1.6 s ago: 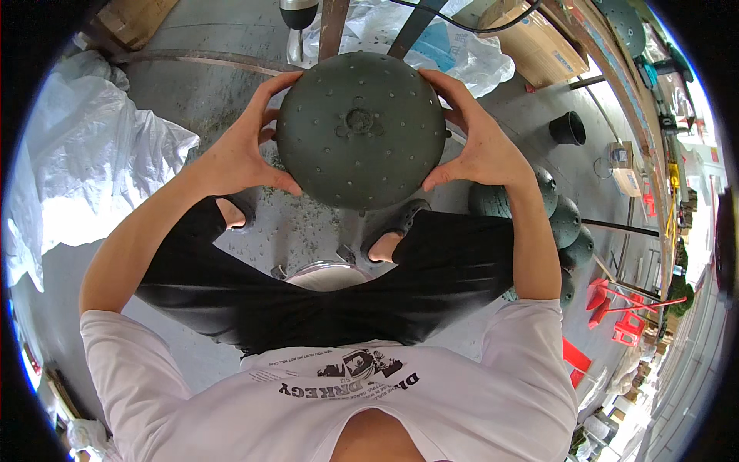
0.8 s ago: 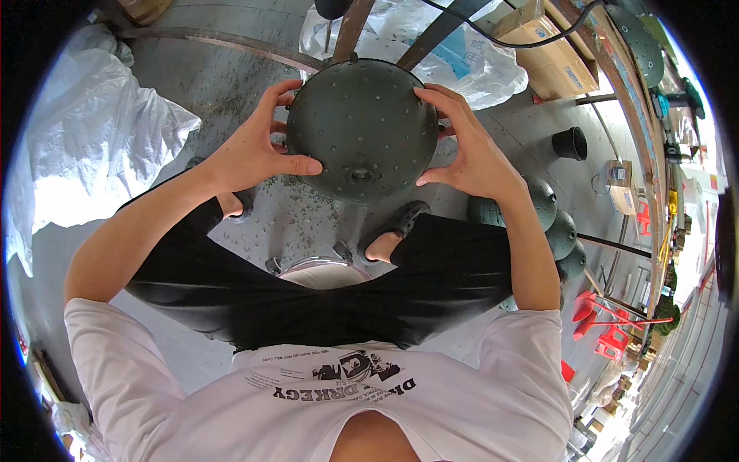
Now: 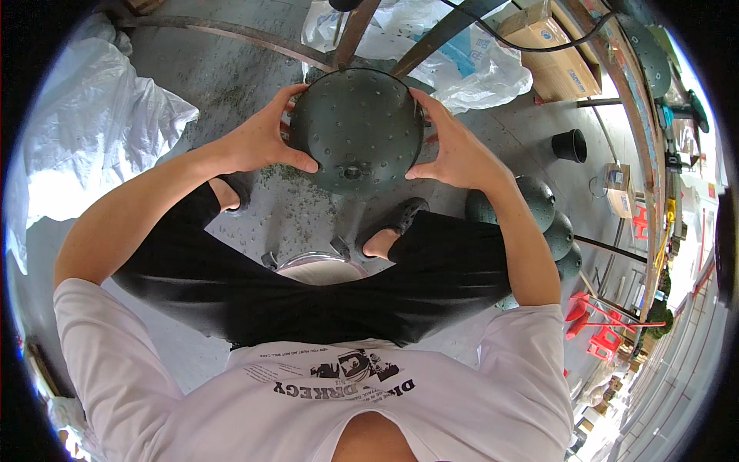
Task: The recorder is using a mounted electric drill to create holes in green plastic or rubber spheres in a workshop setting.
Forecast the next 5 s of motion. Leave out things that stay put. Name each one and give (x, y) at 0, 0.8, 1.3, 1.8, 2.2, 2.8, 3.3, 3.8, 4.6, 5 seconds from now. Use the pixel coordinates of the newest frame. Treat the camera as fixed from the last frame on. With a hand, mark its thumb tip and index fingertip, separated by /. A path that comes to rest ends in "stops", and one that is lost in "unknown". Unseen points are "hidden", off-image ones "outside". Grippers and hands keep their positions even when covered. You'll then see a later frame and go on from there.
dark green studded plastic half-sphere: (356, 131) (336, 107) (331, 90) (333, 87) (332, 88) (332, 96) stops
left hand: (315, 167)/(309, 86) (314, 122)/(299, 65) (308, 113)/(299, 45) (305, 112)/(299, 37) (305, 110)/(299, 40) (304, 94)/(307, 42) (303, 80)/(302, 44) stops
right hand: (413, 173)/(415, 88) (366, 130)/(389, 69) (360, 120)/(384, 51) (359, 121)/(386, 44) (360, 119)/(386, 46) (355, 107)/(378, 52) (357, 91)/(372, 48) stops

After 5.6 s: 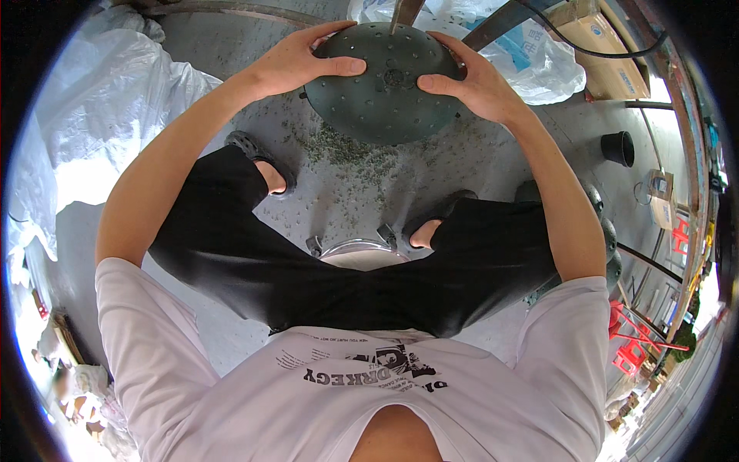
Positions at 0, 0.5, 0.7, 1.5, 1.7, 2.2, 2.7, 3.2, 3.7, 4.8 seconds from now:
dark green studded plastic half-sphere: (382, 83) (384, 86) (385, 88) (386, 91) (385, 95) (389, 98) (381, 92) (384, 90) (385, 90) (387, 81)
left hand: (357, 70)/(354, 29) (355, 68)/(354, 31) (355, 69)/(354, 33) (361, 74)/(351, 34) (364, 95)/(356, 43) (371, 74)/(354, 47) (354, 67)/(328, 49) (346, 88)/(331, 47) (342, 116)/(333, 49) (346, 113)/(326, 44)
right hand: (418, 85)/(430, 39) (421, 82)/(431, 41) (421, 83)/(431, 43) (419, 85)/(430, 39) (414, 105)/(425, 47) (414, 113)/(437, 51) (405, 96)/(436, 50) (411, 103)/(438, 41) (413, 109)/(432, 41) (413, 102)/(432, 34)

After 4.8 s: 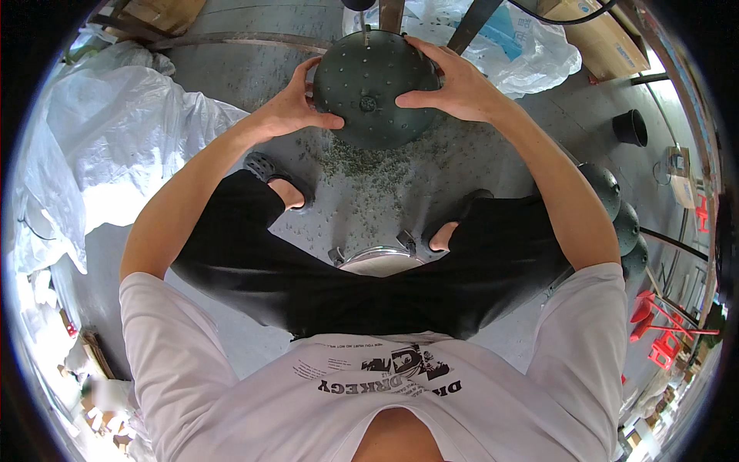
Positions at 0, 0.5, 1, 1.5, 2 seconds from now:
left hand: (343, 125)/(319, 63) (343, 119)/(323, 51) (347, 117)/(325, 56) (345, 111)/(333, 49) (344, 112)/(334, 48)

